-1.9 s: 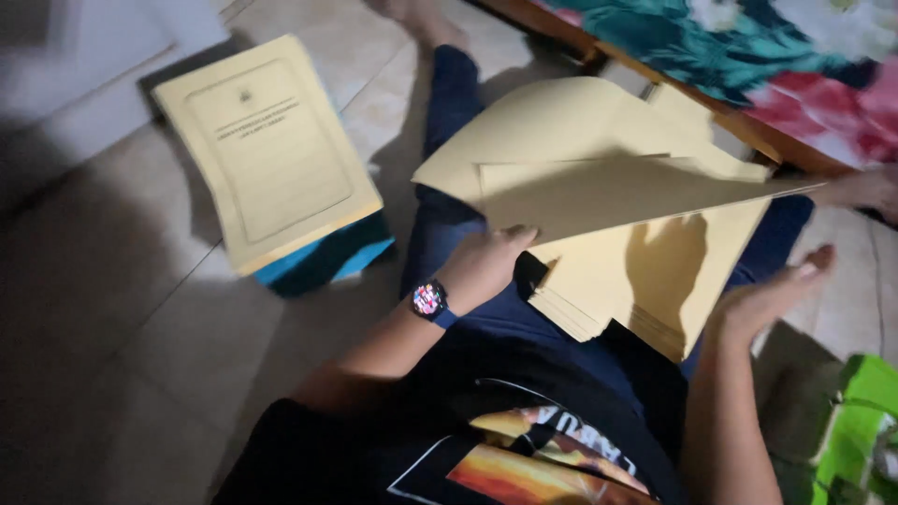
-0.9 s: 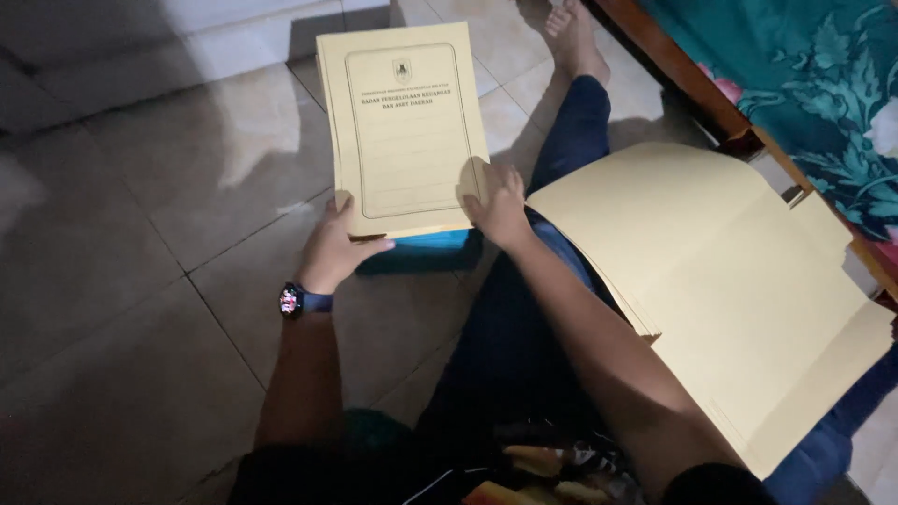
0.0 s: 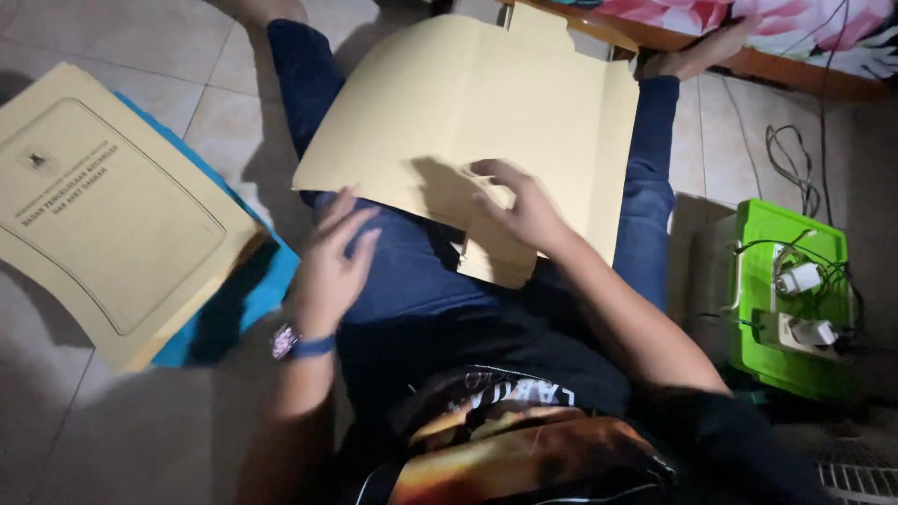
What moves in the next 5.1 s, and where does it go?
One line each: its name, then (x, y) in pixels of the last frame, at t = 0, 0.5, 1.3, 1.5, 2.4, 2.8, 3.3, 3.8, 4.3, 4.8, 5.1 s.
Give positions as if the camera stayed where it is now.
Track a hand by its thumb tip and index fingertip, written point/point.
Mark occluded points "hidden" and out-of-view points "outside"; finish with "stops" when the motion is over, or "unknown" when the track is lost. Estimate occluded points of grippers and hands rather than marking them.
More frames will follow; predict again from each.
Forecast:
yellow paper folder: (484, 133) (511, 130) (509, 128) (507, 121) (493, 119) (463, 117) (456, 123) (462, 117) (504, 162) (487, 179) (495, 191)
left hand: (375, 230)/(378, 208) (492, 250)/(486, 192) (515, 206)/(508, 178) (513, 210)/(520, 198) (513, 211)/(528, 205) (505, 230)/(530, 209) (505, 242)/(534, 226) (509, 218)/(530, 205) (399, 150)/(401, 151) (445, 152)/(424, 116) (443, 156)/(432, 124)
right hand: (472, 200)/(470, 168) (511, 261)/(523, 202) (545, 220)/(540, 206) (550, 216)/(546, 207) (586, 214)/(598, 175) (537, 224)/(540, 188) (558, 120)/(574, 96) (609, 169)/(621, 123) (634, 176)/(640, 155) (584, 170)/(587, 168) (453, 168)/(449, 131)

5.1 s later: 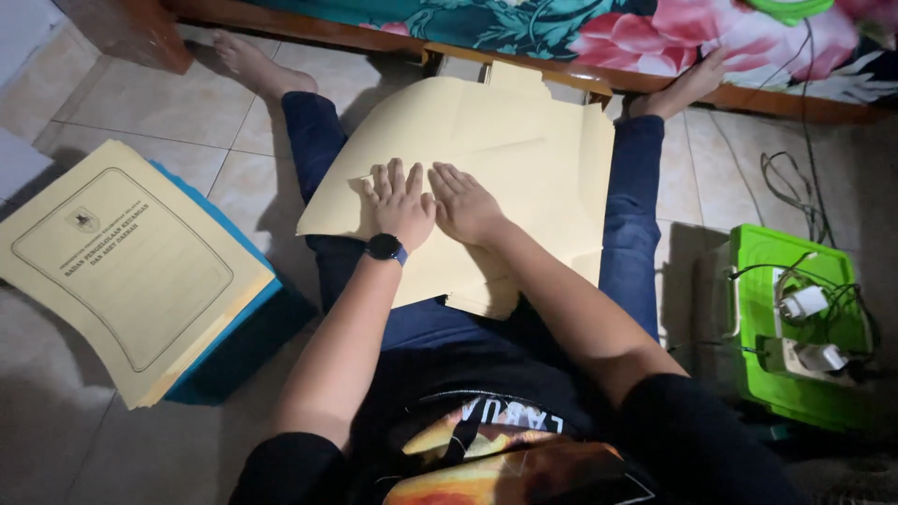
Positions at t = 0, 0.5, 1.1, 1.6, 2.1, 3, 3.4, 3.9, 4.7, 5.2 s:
yellow paper folder: (484, 224) (478, 221) (456, 224) (295, 153) (103, 265) (81, 306) (80, 304) (84, 287) (90, 278) (111, 261)
left hand: (427, 196)/(417, 168) (425, 193)/(414, 165) (408, 278)/(416, 266) (249, 314)/(254, 294) (90, 396)/(67, 384) (91, 351)/(100, 321) (256, 316)/(202, 291) (172, 382)/(101, 368) (166, 382)/(124, 379) (194, 364)/(156, 362)
right hand: (438, 206)/(434, 173) (538, 210)/(557, 179) (625, 201)/(618, 185) (416, 231)/(416, 182) (241, 243)/(233, 215) (186, 252)/(176, 252) (222, 274)/(205, 246) (231, 327)/(213, 266) (255, 297)/(254, 284) (328, 266)/(292, 227)

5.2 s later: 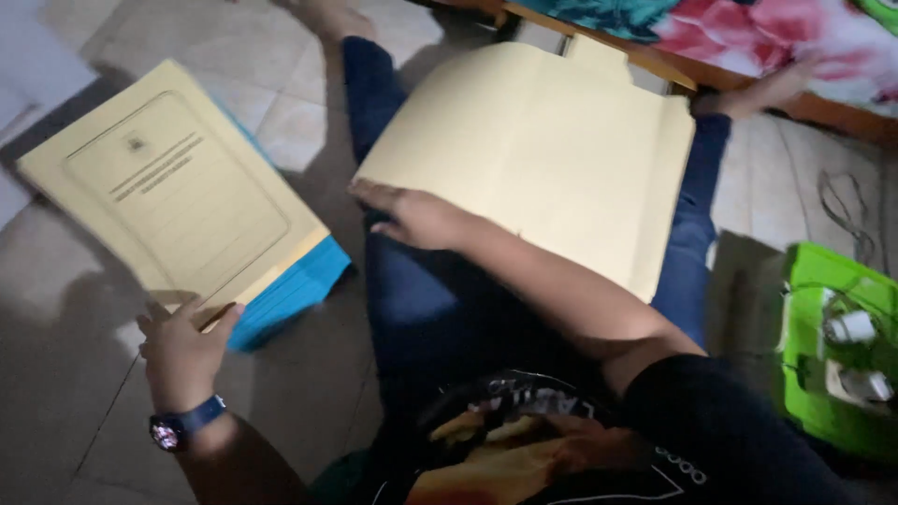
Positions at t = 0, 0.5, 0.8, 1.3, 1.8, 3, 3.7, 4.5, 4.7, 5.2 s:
yellow paper folder: (540, 161) (551, 153) (559, 156) (559, 157) (549, 157) (510, 143) (526, 146) (559, 137) (530, 179) (527, 187)
left hand: (241, 309)/(203, 301) (530, 275)/(532, 209) (533, 275)/(530, 211) (533, 253)/(530, 202) (546, 237)/(544, 217) (538, 256)/(581, 249) (546, 236)/(587, 230) (435, 130)/(435, 112) (432, 138)/(417, 121) (473, 143)/(474, 118)
right hand: (384, 231)/(355, 187) (562, 280)/(586, 225) (554, 282)/(581, 223) (586, 242)/(612, 203) (582, 248)/(574, 219) (584, 247)/(595, 205) (697, 169)/(701, 155) (694, 166)/(700, 152) (649, 183)/(661, 162) (601, 199)/(615, 166)

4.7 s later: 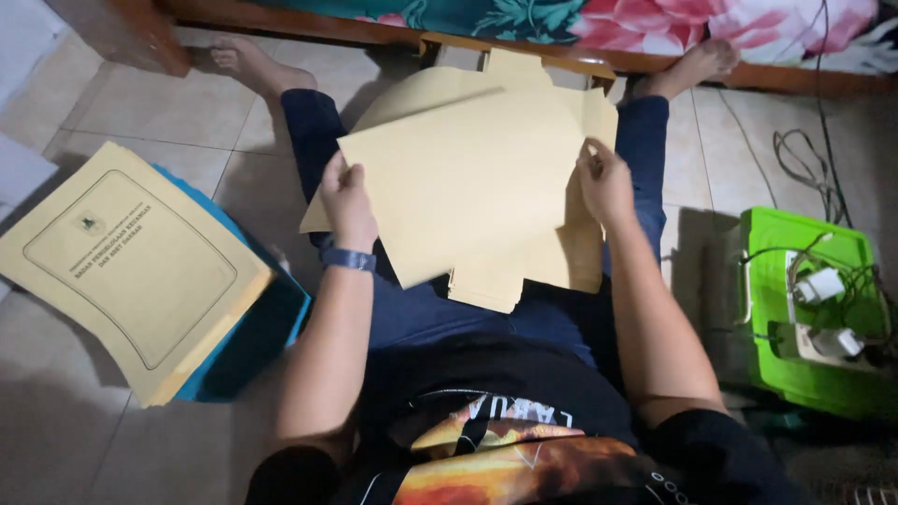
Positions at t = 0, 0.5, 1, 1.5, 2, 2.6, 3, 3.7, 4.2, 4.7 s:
yellow paper folder: (470, 182) (465, 189) (466, 199) (461, 208) (366, 224) outside outside outside (83, 264) (170, 265)
left hand: (359, 162)/(343, 148) (408, 158)/(405, 134) (428, 171)/(421, 148) (457, 209)/(440, 175) (385, 251)/(389, 235) (125, 338)/(133, 328) (139, 380)/(128, 350) (173, 378)/(152, 378) (173, 380)/(167, 378) (469, 241)/(469, 214)
right hand: (579, 166)/(586, 143) (544, 189)/(551, 155) (453, 173)/(447, 143) (542, 202)/(566, 179) (620, 164)/(656, 138) (278, 212)/(270, 198) (221, 255)/(221, 236) (225, 295)/(221, 258) (262, 299)/(239, 260) (520, 246)/(522, 218)

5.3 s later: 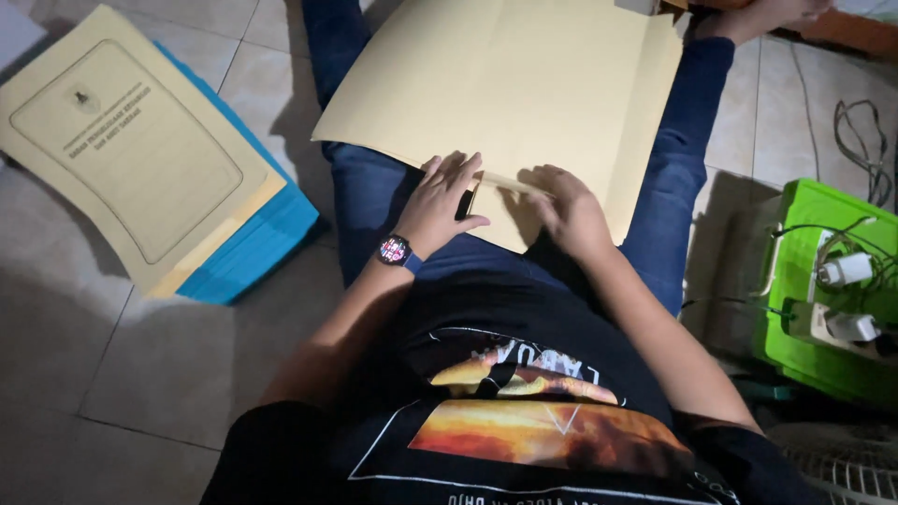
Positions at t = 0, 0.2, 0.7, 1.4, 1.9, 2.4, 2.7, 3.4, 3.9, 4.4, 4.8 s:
yellow paper folder: (512, 91) (517, 96) (519, 97) (512, 95) (512, 105) (500, 97) (469, 92) (481, 102) (492, 107) (516, 116) (495, 153)
left hand: (491, 224)/(479, 154) (493, 228)/(494, 171) (511, 177)/(521, 155) (503, 185)/(505, 151) (513, 197)/(534, 160) (513, 193)/(542, 178) (511, 202)/(547, 183) (517, 211)/(558, 200) (502, 205)/(535, 202) (389, 93)/(388, 79) (433, 107)/(407, 62)
right hand: (529, 201)/(536, 174) (547, 199)/(563, 143) (517, 213)/(521, 167) (535, 212)/(536, 172) (548, 190)/(543, 182) (615, 172)/(631, 153) (548, 189)/(549, 160) (584, 94)/(608, 70) (654, 168)/(658, 147) (641, 138)/(647, 127) (596, 147)/(603, 134)

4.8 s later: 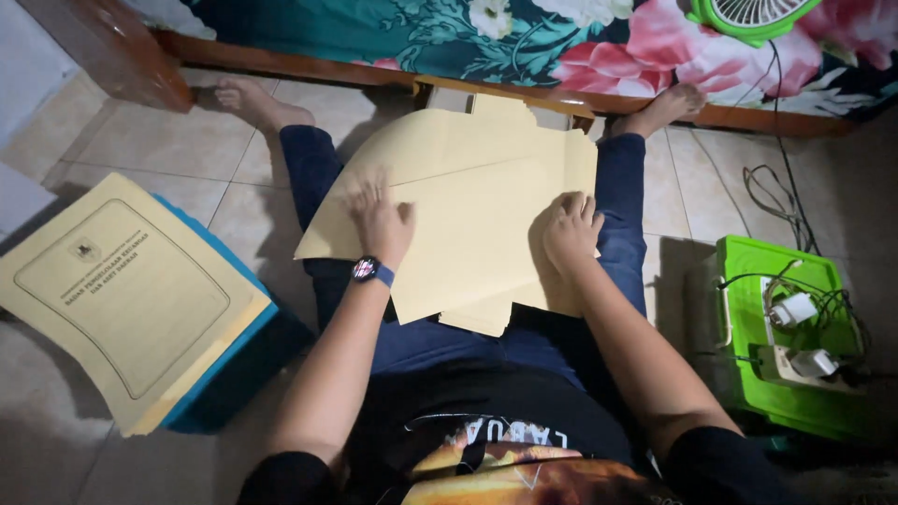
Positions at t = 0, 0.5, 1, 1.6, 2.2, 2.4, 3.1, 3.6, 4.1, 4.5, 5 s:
yellow paper folder: (470, 236) (470, 241) (473, 239) (545, 145) outside (43, 327) (51, 322) (147, 297) stops
yellow paper folder: hidden hidden hidden (372, 238) (372, 238) (372, 238) (372, 238) (453, 196) (482, 191) (468, 203) (480, 197)
left hand: (411, 204)/(386, 172) (421, 208)/(413, 188) (446, 325)/(443, 253) (416, 268)/(428, 253) (52, 394)/outside (146, 400)/(92, 395) (170, 413)/(124, 409) (469, 311)/(466, 258) (475, 308)/(470, 242) (478, 316)/(463, 238) (486, 272)/(479, 249)
right hand: (556, 220)/(560, 208) (497, 183)/(506, 157) (548, 243)/(568, 217) (542, 246)/(538, 259) (224, 254)/(222, 234) (216, 289)/(201, 256) (196, 339)/(197, 299) (499, 289)/(500, 248) (498, 308)/(503, 252) (522, 261)/(525, 229) (507, 280)/(505, 242)

